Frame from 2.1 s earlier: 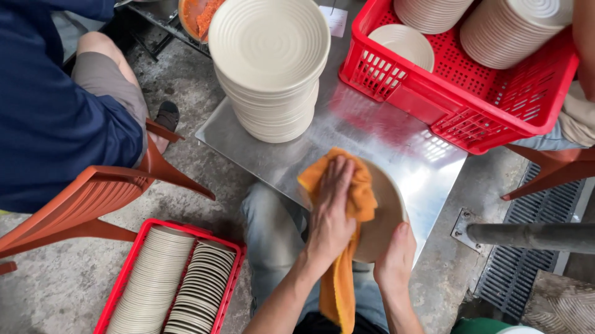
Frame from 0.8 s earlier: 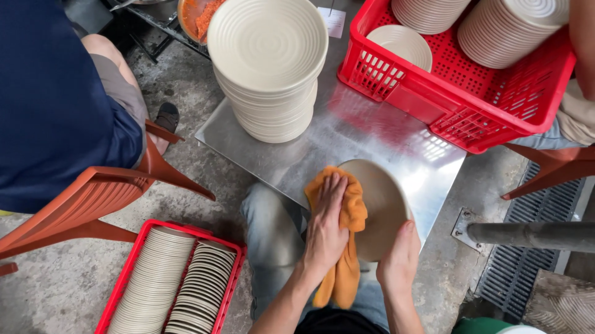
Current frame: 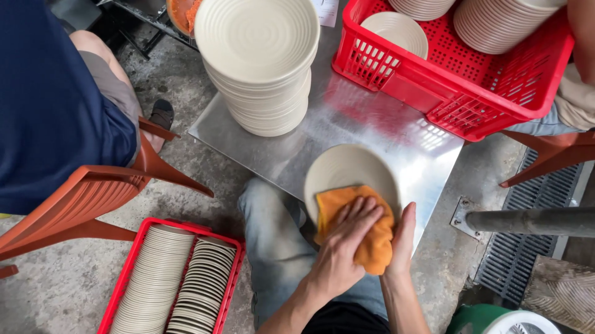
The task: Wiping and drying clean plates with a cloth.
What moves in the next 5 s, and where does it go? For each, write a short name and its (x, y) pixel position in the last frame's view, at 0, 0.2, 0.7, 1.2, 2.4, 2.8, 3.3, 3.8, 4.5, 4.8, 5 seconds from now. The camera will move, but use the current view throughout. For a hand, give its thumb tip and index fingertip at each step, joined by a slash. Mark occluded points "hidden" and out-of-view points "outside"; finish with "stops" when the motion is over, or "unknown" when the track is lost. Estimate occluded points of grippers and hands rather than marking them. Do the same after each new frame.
orange cloth: (360, 225) (362, 201) (346, 214) (323, 223) (300, 209) (315, 226) (322, 214) (312, 204) (328, 209) (321, 222) (325, 227)
cream ribbed plate: (353, 195) (337, 211) (366, 236) (364, 212) (352, 216) (361, 206) (365, 220) (354, 214) (360, 210) (357, 190) (366, 200)
left hand: (367, 240)/(371, 201) (375, 220)/(383, 173) (341, 218)/(353, 186) (332, 199)/(325, 186) (317, 202)/(311, 190) (324, 206)/(311, 192) (337, 209)/(326, 187) (325, 201)/(315, 185) (335, 207)/(326, 181) (323, 202)/(312, 187) (335, 224)/(326, 207)
right hand: (415, 208)/(379, 194) (411, 219)/(377, 194) (374, 222)/(368, 206) (393, 206)/(392, 196) (400, 215)/(397, 190) (398, 203)/(389, 194) (381, 205)/(381, 196) (380, 198)/(388, 178) (377, 197)/(378, 190) (392, 183)/(382, 176) (373, 196)/(397, 173)

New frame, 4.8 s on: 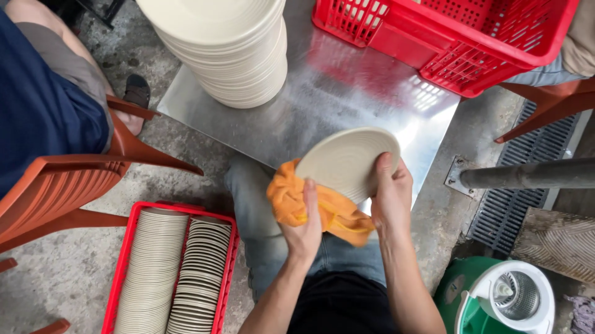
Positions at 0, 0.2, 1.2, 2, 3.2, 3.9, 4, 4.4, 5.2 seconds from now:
orange cloth: (311, 202) (316, 207) (361, 213) (348, 200) (317, 211) (282, 204) (268, 195) (325, 190) (353, 190)
cream ribbed plate: (347, 167) (357, 177) (395, 210) (383, 200) outside stops
cream ribbed plate: (210, 6) (210, 6) (210, 6) (210, 6) (210, 6) (416, 4) (394, 77) (343, 157) (320, 177)
left hand: (312, 181)/(299, 165) (326, 203)/(315, 186) (375, 217)/(370, 191) (361, 192)/(368, 163) (321, 199)/(321, 187) (264, 201)/(268, 183) (265, 203)/(261, 182) (356, 209)/(344, 175) (372, 212)/(359, 162)
right hand: (385, 155)/(375, 148) (365, 170)/(390, 143) (388, 163)/(374, 144) (374, 176)/(374, 155) outside (495, 2)/outside (467, 79)/(445, 51) (390, 163)/(381, 132) (396, 178)/(357, 162)

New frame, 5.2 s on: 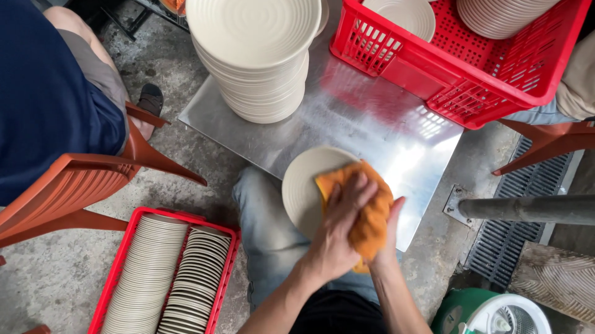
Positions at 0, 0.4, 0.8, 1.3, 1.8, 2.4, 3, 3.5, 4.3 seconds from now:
orange cloth: (363, 209) (359, 215) (339, 207) (349, 200) (371, 213) (353, 214) (321, 208) (324, 215) (324, 213)
cream ribbed plate: (332, 195) (367, 180) (356, 201) (342, 212) (344, 204) (378, 244) (374, 228) (366, 194) (359, 191)
left hand: (380, 231)/(371, 183) (374, 234)/(375, 203) (344, 194)/(336, 149) (365, 199)/(353, 161) (387, 234)/(387, 197) (357, 217)/(357, 190) (334, 212)/(327, 191) (322, 194)/(313, 179) (318, 188)/(310, 174)
right hand: (403, 201)/(366, 182) (422, 196)/(404, 169) (408, 210)/(388, 190) (384, 213)/(369, 185) (419, 216)/(379, 192) (387, 225)/(381, 208) (393, 227)/(391, 190) (404, 209)/(398, 191) (390, 205)/(393, 184)

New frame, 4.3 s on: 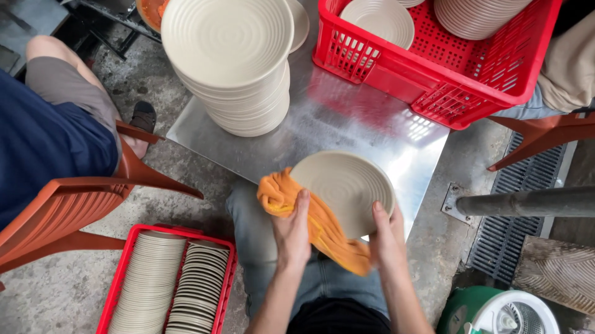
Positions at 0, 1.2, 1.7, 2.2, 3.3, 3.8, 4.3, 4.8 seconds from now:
orange cloth: (311, 218) (317, 212) (335, 234) (376, 249) (396, 249) (394, 257) (359, 244) (331, 236)
cream ribbed plate: (342, 195) (358, 192) (392, 209) (393, 215) (402, 227) (411, 219) (410, 166) (414, 22)
left hand: (304, 193)/(296, 180) (319, 193)/(307, 183) (350, 228)/(335, 209) (411, 263)/(393, 229) (410, 268)/(403, 227) (407, 275)/(400, 237) (361, 243)/(366, 235) (332, 232)/(335, 240)
right hand: (377, 206)/(379, 185) (400, 190)/(390, 179) (422, 190)/(422, 194) (389, 197)/(378, 175) (392, 207)/(373, 177) (413, 191)/(383, 168) (408, 146)/(419, 131) (437, 20)/(449, 13)

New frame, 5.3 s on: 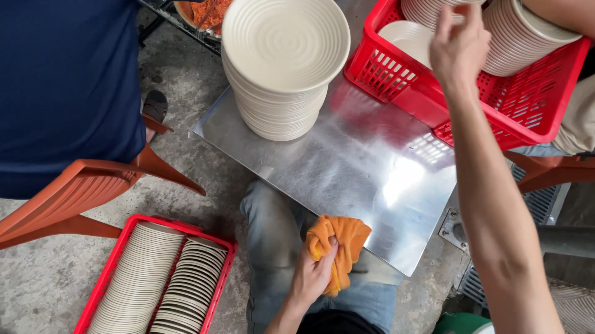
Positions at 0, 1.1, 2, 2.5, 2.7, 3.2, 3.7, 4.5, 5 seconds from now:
orange cloth: (337, 247) (295, 222) (358, 223) (353, 211) (380, 237) (349, 227) (364, 216) (390, 214) (344, 230)
cream ribbed plate: (285, 41) (379, 173) (383, 201) (378, 212) (362, 201) (385, 210) (352, 238) (383, 251) (393, 250)
left hand: (334, 241)/(337, 240) (311, 225)/(292, 201) (363, 236)/(360, 198) (355, 198)/(344, 159) (390, 258)/(388, 217) (349, 227)/(345, 182) (376, 209)/(379, 166) (379, 230)/(388, 179) (360, 222)/(352, 205)
right hand: (442, 10)/(455, 6) (424, 178)/(406, 154) (430, 222)/(405, 199) (423, 229)/(406, 197) (419, 215)/(381, 201) (425, 226)/(406, 197) (416, 251)/(374, 207) (382, 233)/(375, 232) (403, 230)/(400, 214)

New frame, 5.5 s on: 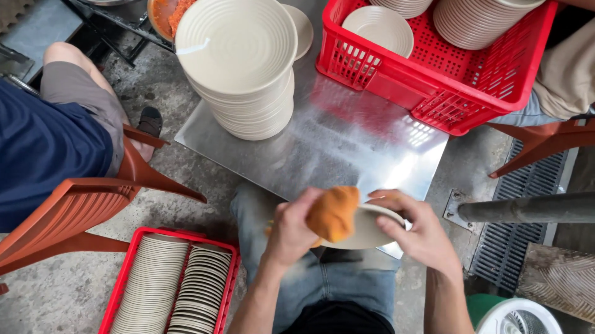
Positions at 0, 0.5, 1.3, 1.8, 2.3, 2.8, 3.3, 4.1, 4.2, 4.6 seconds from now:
orange cloth: (333, 213) (320, 209) (317, 213) (313, 201) (339, 208) (326, 201) (319, 205) (340, 212) (342, 212) (332, 238)
cream ribbed plate: (358, 226) (359, 189) (353, 189) (370, 192) (370, 216) (363, 212) (366, 191) (367, 217) (370, 217) (407, 196)
left hand: (338, 218)/(332, 196) (321, 190)/(313, 179) (316, 189)/(306, 174) (324, 190)/(308, 177) (346, 211)/(335, 184) (335, 216)/(323, 177) (327, 191)/(318, 184) (344, 223)/(334, 192) (348, 218)/(334, 191) (338, 241)/(336, 223)
right hand: (378, 219)/(371, 204) (394, 188)/(388, 177) (394, 194)/(389, 178) (404, 189)/(397, 180) (383, 202)/(381, 191) (385, 205)/(395, 183) (402, 184)/(401, 189) (377, 198)/(382, 187) (382, 199)/(386, 193) (423, 170)/(416, 165)

